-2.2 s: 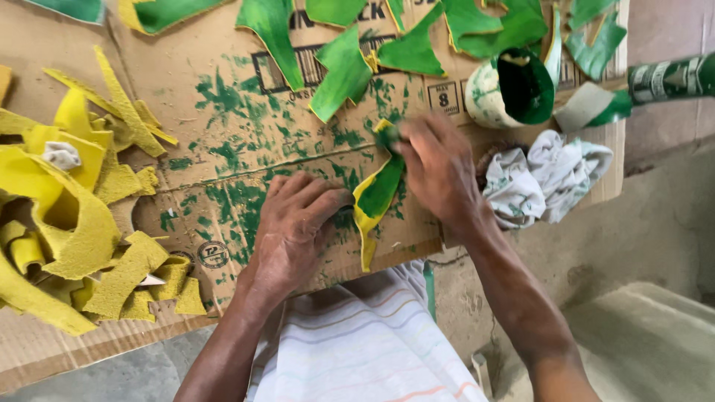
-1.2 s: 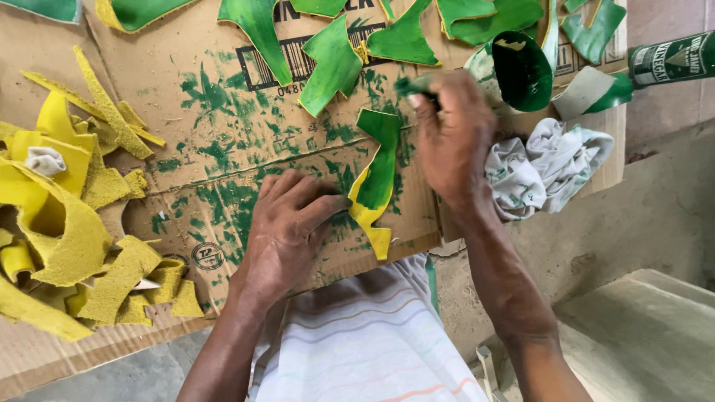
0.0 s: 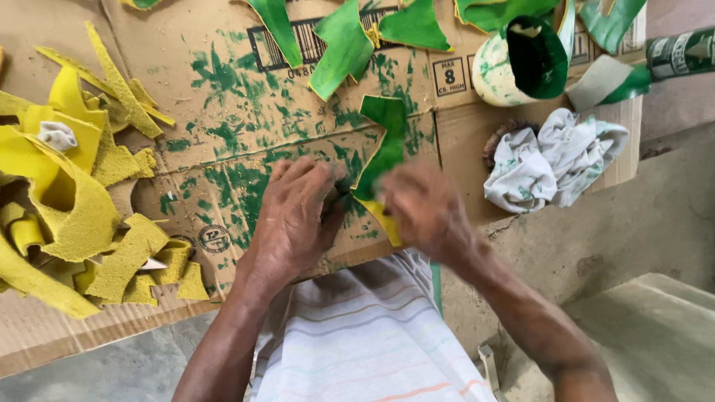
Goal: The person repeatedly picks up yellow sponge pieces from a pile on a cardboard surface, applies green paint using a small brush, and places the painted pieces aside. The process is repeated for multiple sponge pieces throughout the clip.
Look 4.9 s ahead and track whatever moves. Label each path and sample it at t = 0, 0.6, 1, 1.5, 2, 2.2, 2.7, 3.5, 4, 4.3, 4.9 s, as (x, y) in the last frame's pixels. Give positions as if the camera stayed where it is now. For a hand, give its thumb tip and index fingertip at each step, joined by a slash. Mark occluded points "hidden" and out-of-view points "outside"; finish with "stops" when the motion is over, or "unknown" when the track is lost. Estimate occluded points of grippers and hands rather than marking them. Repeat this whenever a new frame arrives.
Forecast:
yellow sponge piece coated green: (382, 162) (381, 168) (379, 163) (373, 156) (362, 147) (363, 144) (385, 170) (386, 169) (384, 175) stops
small green paint-soaked dauber: (380, 190) (384, 218) (396, 216) (410, 197) (393, 156) (376, 167) (385, 214) (381, 224) (403, 73) (367, 104) (383, 113)
left hand: (339, 203)/(342, 177) (341, 207)/(344, 177) (341, 204)/(342, 174) (339, 202)/(339, 167) (339, 201)/(340, 157) (340, 202)/(337, 153) (341, 203)/(339, 160) (343, 206)/(350, 156) (342, 210)/(349, 152) (340, 211)/(346, 152) (341, 208)/(340, 146)
right hand: (379, 201)/(378, 191) (397, 225)/(385, 214) (405, 218)/(400, 217) (422, 204)/(423, 197) (401, 160)/(406, 154) (381, 163)/(386, 157) (391, 220)/(396, 211) (390, 233)/(390, 223) (411, 77)/(422, 75) (371, 98)/(379, 94) (387, 117)/(396, 110)

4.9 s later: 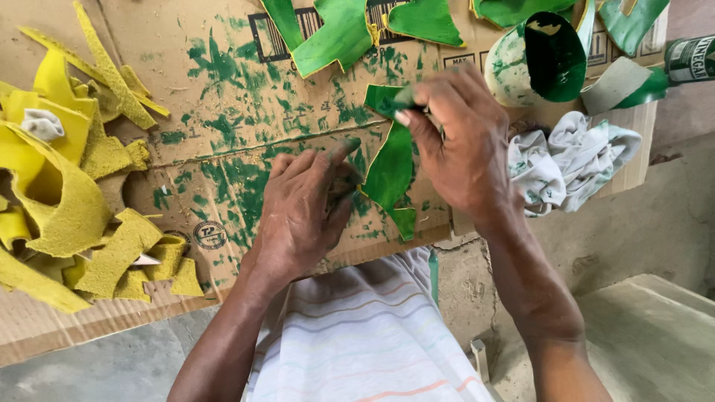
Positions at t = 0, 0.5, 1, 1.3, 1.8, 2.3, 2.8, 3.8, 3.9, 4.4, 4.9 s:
yellow sponge piece coated green: (390, 168) (392, 166) (391, 164) (394, 164) (404, 164) (394, 162) (265, 163) outside outside outside outside
small green paint-soaked dauber: (395, 104) (407, 173) (397, 237) (406, 242) (423, 229) (421, 237) (312, 252) outside outside outside (78, 226)
left hand: (347, 201)/(349, 137) (351, 203)/(344, 144) (348, 198)/(342, 145) (350, 197)/(356, 154) (367, 210)/(374, 178) (351, 201)/(359, 167) (208, 232)/(206, 193) outside outside outside outside
right hand: (399, 108)/(409, 101) (413, 176)/(414, 177) (404, 246)/(407, 236) (417, 252)/(414, 241) (429, 239)/(435, 227) (429, 241)/(441, 231) (328, 258)/(336, 239) outside outside outside (82, 231)/(79, 190)

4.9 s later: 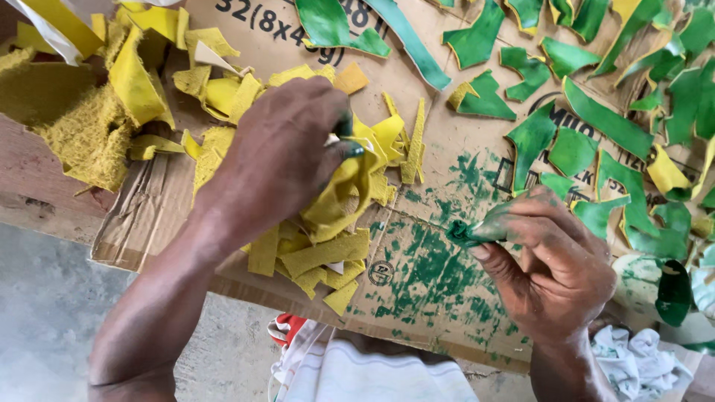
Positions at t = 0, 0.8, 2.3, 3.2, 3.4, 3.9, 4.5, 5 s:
small green paint-soaked dauber: (461, 233) (593, 328) (527, 289) (518, 292) (524, 293) (532, 301) (535, 302) (527, 297)
three-pronged yellow sponge piece: (355, 151) (504, 253) (491, 272) (480, 276) (480, 279) (484, 278) (478, 277) (475, 276)
left hand: (354, 148)/(332, 130) (510, 281)/(554, 235) (502, 327)/(522, 297) (486, 333)/(507, 311) (466, 324)/(501, 297) (460, 323)/(491, 308) (442, 333)/(465, 305) (451, 356)/(468, 309)
right hand: (468, 238)/(491, 221) (602, 336)/(621, 327) (532, 295)/(532, 283) (523, 297)/(523, 289) (530, 299)/(529, 290) (540, 307)/(540, 295) (542, 309)/(540, 296) (533, 302)/(533, 289)

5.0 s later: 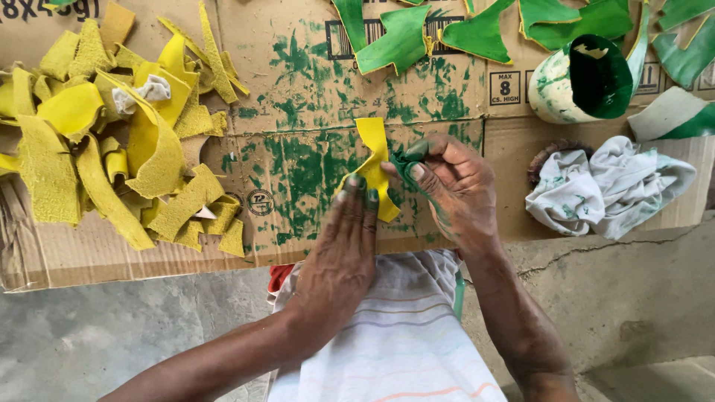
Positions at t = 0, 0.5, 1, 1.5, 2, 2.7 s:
small green paint-soaked dauber: (406, 165) (413, 160) (414, 157) (439, 157) (392, 129) (388, 137)
three-pronged yellow sponge piece: (374, 166) (371, 166) (372, 165) (380, 158) (371, 149) (373, 182)
left hand: (367, 256)/(370, 204) (379, 244)/(370, 187) (398, 227)/(375, 153) (396, 212)/(382, 145) (367, 226)/(386, 178) (354, 246)/(369, 199)
right hand: (412, 168)/(411, 153) (422, 159)/(418, 150) (424, 159)/(421, 147) (448, 160)/(448, 147) (396, 132)/(396, 124) (392, 141)/(393, 131)

